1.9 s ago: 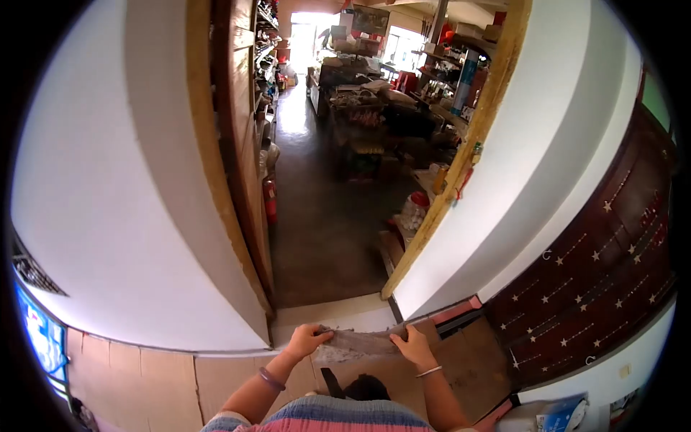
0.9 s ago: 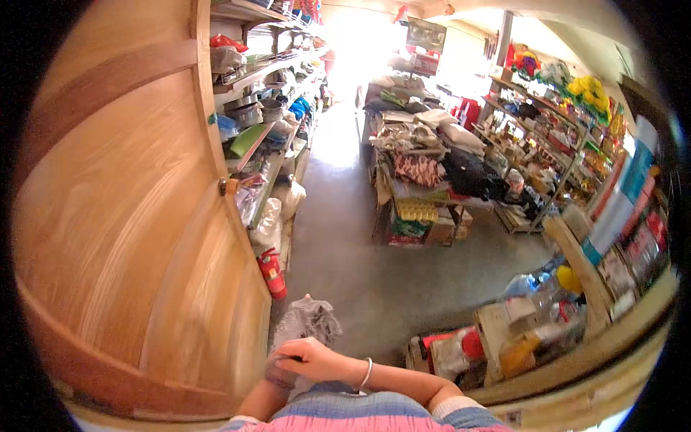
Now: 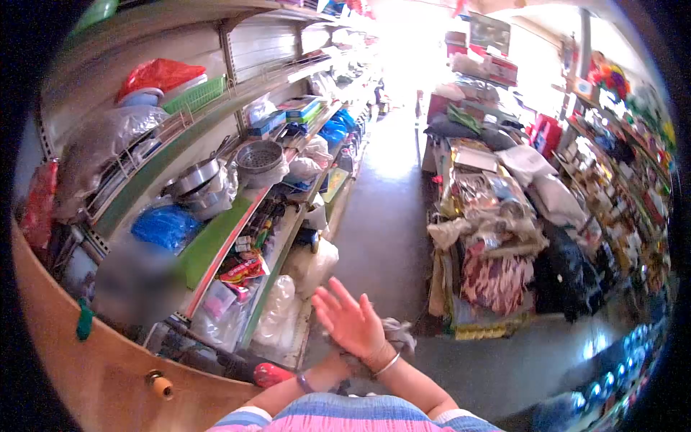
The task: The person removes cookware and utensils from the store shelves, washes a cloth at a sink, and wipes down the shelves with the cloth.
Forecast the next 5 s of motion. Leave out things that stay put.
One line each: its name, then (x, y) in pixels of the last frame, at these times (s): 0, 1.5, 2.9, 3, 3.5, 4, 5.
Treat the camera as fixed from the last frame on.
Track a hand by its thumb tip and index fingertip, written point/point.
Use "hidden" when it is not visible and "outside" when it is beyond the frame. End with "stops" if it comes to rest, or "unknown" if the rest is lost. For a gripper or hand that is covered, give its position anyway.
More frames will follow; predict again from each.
grey cleaning cloth: (393, 339) (351, 72) (284, 60) (279, 61) (248, 72) (258, 66) (250, 71)
left hand: (358, 335)/(366, 330) (307, 85)/(307, 78) (295, 81)/(289, 73) (296, 78)/(290, 72) stops
right hand: (364, 296)/(330, 284) (350, 64)/(345, 66) (280, 57)/(278, 56) (274, 58)/(272, 57) (247, 67)/(243, 67) (259, 63)/(255, 64) (247, 67)/(239, 67)

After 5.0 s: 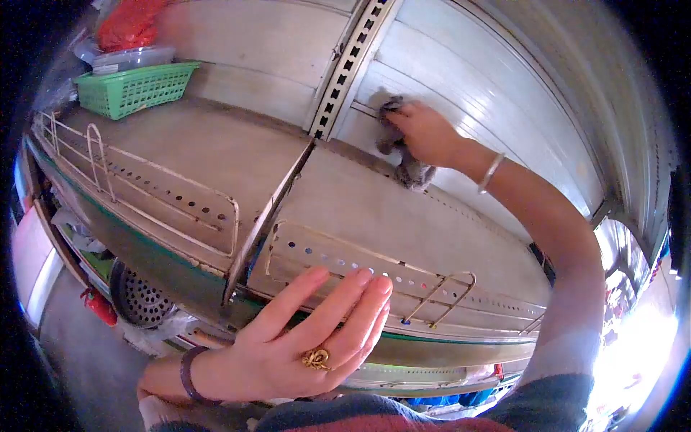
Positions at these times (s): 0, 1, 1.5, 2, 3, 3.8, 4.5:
grey cleaning cloth: (402, 151) (380, 29) (531, 146) (450, 70) (581, 218) (450, 24) (558, 138)
left hand: (356, 332)/(370, 310) (356, 328)/(374, 311) (355, 332)/(378, 315) (359, 347)/(385, 309) (367, 344)/(369, 310) (348, 343)/(379, 310) (367, 336)/(373, 301)
right hand: (405, 132)/(382, 111) (426, 40)/(412, 15) (544, 148)/(543, 128) (485, 85)/(480, 65) (588, 211)/(588, 203) (470, 5)/outside (577, 132)/(580, 116)

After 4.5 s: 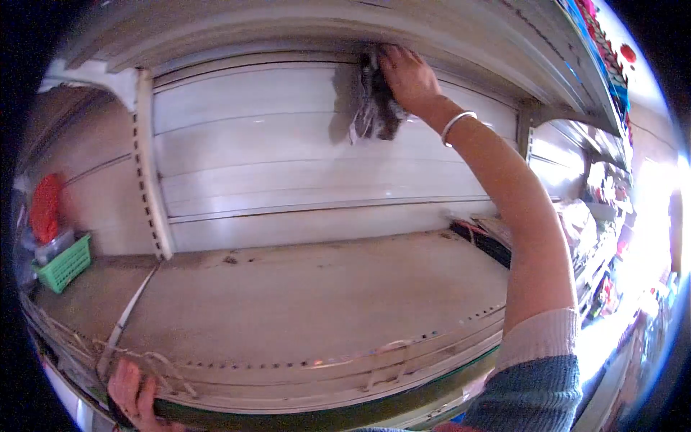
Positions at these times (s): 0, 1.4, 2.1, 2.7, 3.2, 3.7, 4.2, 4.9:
grey cleaning cloth: (375, 99) (230, 108) (156, 154) (171, 289) (354, 239) (408, 246) (432, 230) (400, 240)
left hand: (162, 401)/(147, 376) (168, 409)/(151, 382) (162, 423)/(144, 389) (141, 306)/(143, 250) (289, 224)/(299, 191) (217, 322)/(238, 261) (151, 382)/(151, 329) (166, 389)/(146, 336)
right hand: (392, 73)/(383, 53) (243, 75)/(241, 60) (152, 91)/(134, 94) (158, 196)/(132, 183) (401, 223)/(349, 167) (444, 246)/(430, 241) (465, 232)/(458, 229) (410, 241)/(411, 238)

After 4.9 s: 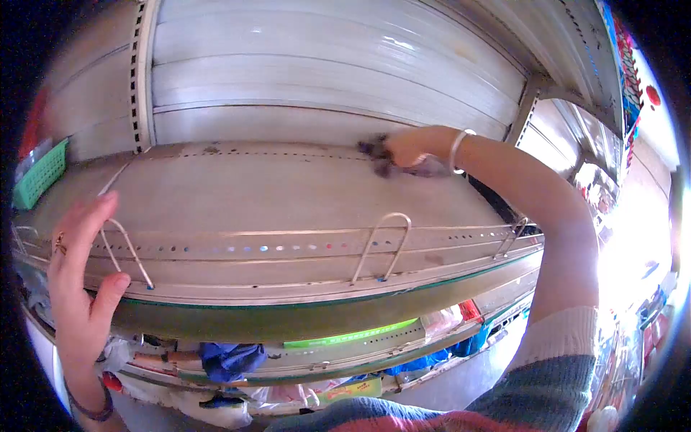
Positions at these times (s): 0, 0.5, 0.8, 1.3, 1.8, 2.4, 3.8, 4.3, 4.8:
grey cleaning cloth: (389, 158) (377, 153) (252, 151) (259, 142) (169, 145) (182, 199) (464, 206) (255, 255) (230, 103)
left hand: (115, 276)/(104, 205) (89, 264)/(72, 213) (82, 261)/(72, 210) (79, 261)/(71, 215) (78, 262)/(72, 219) (74, 257)/(71, 213) (70, 257)/(71, 216) (69, 261)/(67, 218) (73, 263)/(67, 222)
right hand: (398, 159)/(400, 159) (392, 162)/(386, 158) (247, 153)/(247, 151) (266, 154)/(252, 148) (185, 153)/(184, 148) (166, 197)/(180, 188) (491, 235)/(473, 217) (210, 274)/(204, 234) outside/(253, 5)

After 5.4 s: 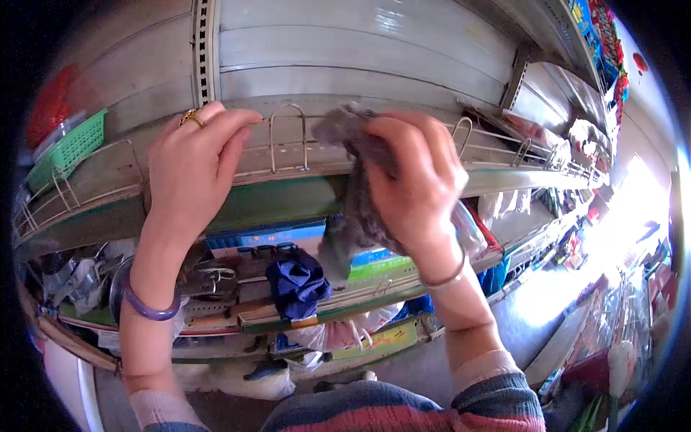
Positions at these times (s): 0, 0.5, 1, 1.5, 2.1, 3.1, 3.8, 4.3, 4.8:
grey cleaning cloth: (356, 184) (432, 145) (426, 145) (415, 143) (434, 183) (429, 185) (441, 153) (469, 169) (231, 202)
left hand: (244, 129)/(251, 121) (237, 130)/(252, 118) (240, 129)/(254, 115) (242, 128)/(258, 115) (244, 126)/(256, 114) (242, 125)/(252, 114) (244, 123)/(253, 113) (245, 125)/(255, 112) (147, 153)/(159, 119)
right hand: (371, 163)/(367, 132) (435, 169)/(427, 137) (424, 170)/(417, 142) (414, 169)/(408, 144) (441, 144)/(437, 118) (449, 156)/(445, 125) (440, 177)/(446, 138) (471, 198)/(475, 173) (261, 239)/(233, 210)

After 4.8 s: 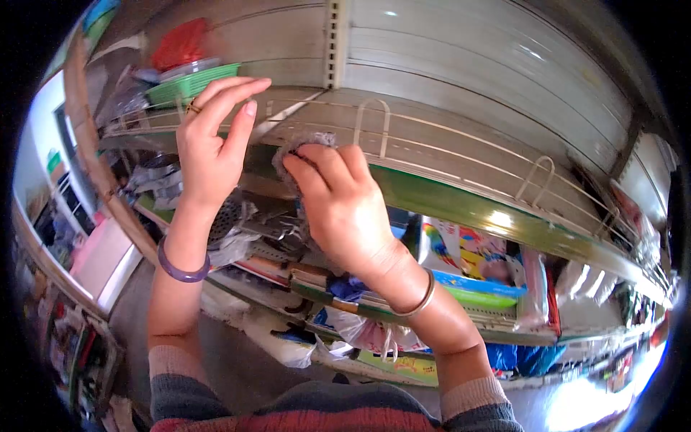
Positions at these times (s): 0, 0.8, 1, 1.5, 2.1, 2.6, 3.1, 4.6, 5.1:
grey cleaning cloth: (302, 157) (391, 80) (295, 36) (255, 92) (243, 84) (284, 85) (232, 90) (219, 93) (193, 100)
green plastic basket with clear box and red bag: (192, 83) (192, 83) (192, 83) (192, 83) (192, 83) (192, 83) (192, 83) (188, 67) (188, 68)
left hand: (252, 103)/(265, 84) (164, 135)/(158, 113) (158, 122)/(154, 103) (159, 120)/(153, 99) (160, 120)/(159, 99) (162, 120)/(161, 100) (160, 122)/(161, 101) (162, 81)/(163, 65) (164, 77)/(164, 63)
right hand: (316, 193)/(301, 162) (376, 28)/outside outside (246, 90)/(241, 83) (234, 84)/(239, 74) (281, 88)/(283, 87) (217, 89)/(226, 84) (206, 91)/(213, 86) (185, 92)/(189, 91)

